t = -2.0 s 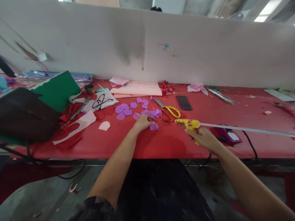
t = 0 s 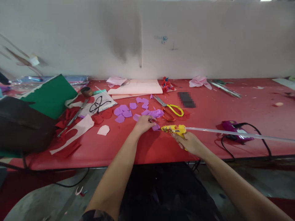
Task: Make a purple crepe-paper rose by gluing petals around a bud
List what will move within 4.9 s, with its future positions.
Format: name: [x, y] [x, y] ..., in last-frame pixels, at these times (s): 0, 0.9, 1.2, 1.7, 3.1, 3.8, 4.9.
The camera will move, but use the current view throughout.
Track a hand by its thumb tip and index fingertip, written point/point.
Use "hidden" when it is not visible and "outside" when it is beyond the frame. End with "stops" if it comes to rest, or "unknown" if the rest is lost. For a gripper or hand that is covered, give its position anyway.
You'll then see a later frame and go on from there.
yellow hot glue gun: [178, 130] [172, 131] [172, 131] [177, 130] [197, 114] [203, 114] [203, 114]
purple crepe-paper rose: [159, 113] [159, 113] [159, 114] [159, 113] [153, 94] [155, 95] [154, 99]
purple crepe-paper petal: [156, 128] [155, 128] [155, 128] [155, 128] [153, 115] [162, 109] [163, 103]
left hand: [154, 125]/[156, 122] [155, 125]/[156, 122] [155, 125]/[156, 122] [154, 125]/[156, 122] [158, 107]/[156, 103] [159, 105]/[157, 105] [159, 105]/[155, 109]
right hand: [172, 134]/[182, 147] [165, 135]/[176, 148] [165, 135]/[176, 148] [171, 135]/[182, 147] [194, 112]/[192, 108] [162, 106]/[160, 107] [168, 99]/[168, 102]

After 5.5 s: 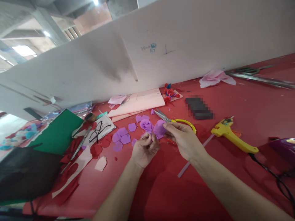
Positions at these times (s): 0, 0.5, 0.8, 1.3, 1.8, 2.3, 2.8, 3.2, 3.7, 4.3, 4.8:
purple crepe-paper rose: [146, 125] [150, 126] [151, 126] [152, 126] [153, 127] [153, 126] [152, 127] [153, 128] [153, 128] [155, 129] [155, 130]
right hand: [163, 124]/[162, 126] [164, 124]/[163, 127] [163, 125]/[161, 127] [162, 125]/[161, 128] [162, 125]/[159, 126] [160, 128]/[159, 128] [160, 127]/[160, 130] [164, 126]/[161, 128] [157, 136]/[157, 133] [154, 138]/[156, 132] [154, 139]/[156, 130]

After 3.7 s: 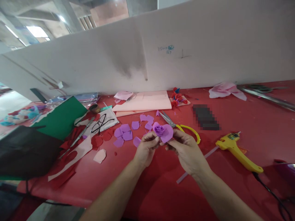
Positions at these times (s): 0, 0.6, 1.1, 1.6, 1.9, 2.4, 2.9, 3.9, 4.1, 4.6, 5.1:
purple crepe-paper rose: [160, 130] [162, 131] [163, 132] [164, 134] [163, 133] [159, 132] [167, 139] [167, 140] [165, 138] [163, 141] [158, 131]
purple crepe-paper petal: [167, 134] [168, 135] [168, 136] [168, 138] [167, 136] [167, 134] [172, 139] [174, 140] [172, 139] [170, 139] [165, 129]
left hand: [160, 138]/[158, 141] [161, 140]/[159, 142] [161, 140]/[161, 143] [161, 141]/[161, 142] [161, 140]/[159, 142] [159, 140]/[158, 141] [162, 145]/[161, 146] [162, 145]/[161, 145] [161, 145]/[161, 144] [160, 145]/[160, 144] [158, 139]/[159, 141]
right hand: [164, 138]/[164, 135] [161, 140]/[163, 134] [161, 141]/[163, 132] [161, 141]/[163, 133] [161, 142]/[163, 132] [175, 132]/[170, 126] [181, 127]/[172, 124] [195, 122]/[181, 124] [179, 131]/[176, 127] [158, 147]/[158, 137] [158, 145]/[158, 133]

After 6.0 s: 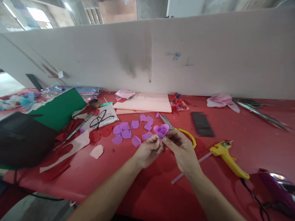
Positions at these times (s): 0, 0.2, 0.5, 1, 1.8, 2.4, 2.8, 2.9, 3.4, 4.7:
purple crepe-paper rose: [161, 130] [161, 135] [162, 144] [164, 137] [145, 119] [105, 108] [95, 117] [94, 119] [96, 119] [106, 117]
left hand: [161, 140]/[159, 145] [160, 144]/[158, 148] [159, 148]/[158, 148] [157, 142]/[158, 140] [146, 126]/[145, 128] [116, 122]/[114, 118] [109, 127]/[107, 124] [111, 126]/[110, 124] [111, 126]/[110, 125] [121, 128]/[120, 123]
right hand: [164, 139]/[166, 136] [163, 143]/[165, 138] [163, 148]/[163, 142] [168, 134]/[167, 133] [224, 157]/[222, 153] [163, 140]/[163, 140] [130, 134]/[132, 134] [131, 134]/[132, 134] [127, 133]/[126, 129] [136, 133]/[139, 129]

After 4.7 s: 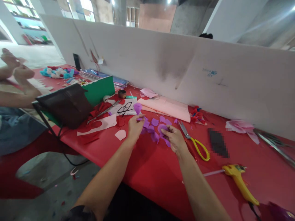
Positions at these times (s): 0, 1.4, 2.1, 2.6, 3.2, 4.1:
yellow hot glue gun: [236, 174] hidden [202, 183] [199, 183] [205, 182] [244, 176]
purple crepe-paper rose: [138, 108] [181, 142] [183, 142] [184, 142] [184, 142] [180, 139]
purple crepe-paper petal: [163, 129] [176, 161] [175, 161] [175, 160] [175, 160] [175, 157]
left hand: [148, 121]/[147, 117] [172, 157]/[174, 156] [172, 157]/[174, 157] [171, 157]/[173, 157] [172, 157]/[173, 156] [171, 153]/[172, 152]

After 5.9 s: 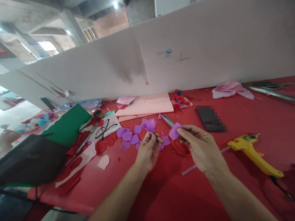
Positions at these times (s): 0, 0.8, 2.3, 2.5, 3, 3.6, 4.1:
purple crepe-paper rose: [151, 125] [152, 127] [162, 130] stops
purple crepe-paper petal: [175, 131] [172, 131] [168, 136] [168, 136] [166, 138] stops
left hand: [155, 133]/[155, 137] [157, 135]/[158, 139] [161, 138]/[158, 140] stops
right hand: [177, 129]/[178, 127] [176, 130]/[177, 129] [171, 135]/[171, 135] [171, 134]/[171, 135] [170, 135]/[169, 137] [170, 136]/[168, 137] [166, 140]/[168, 135]

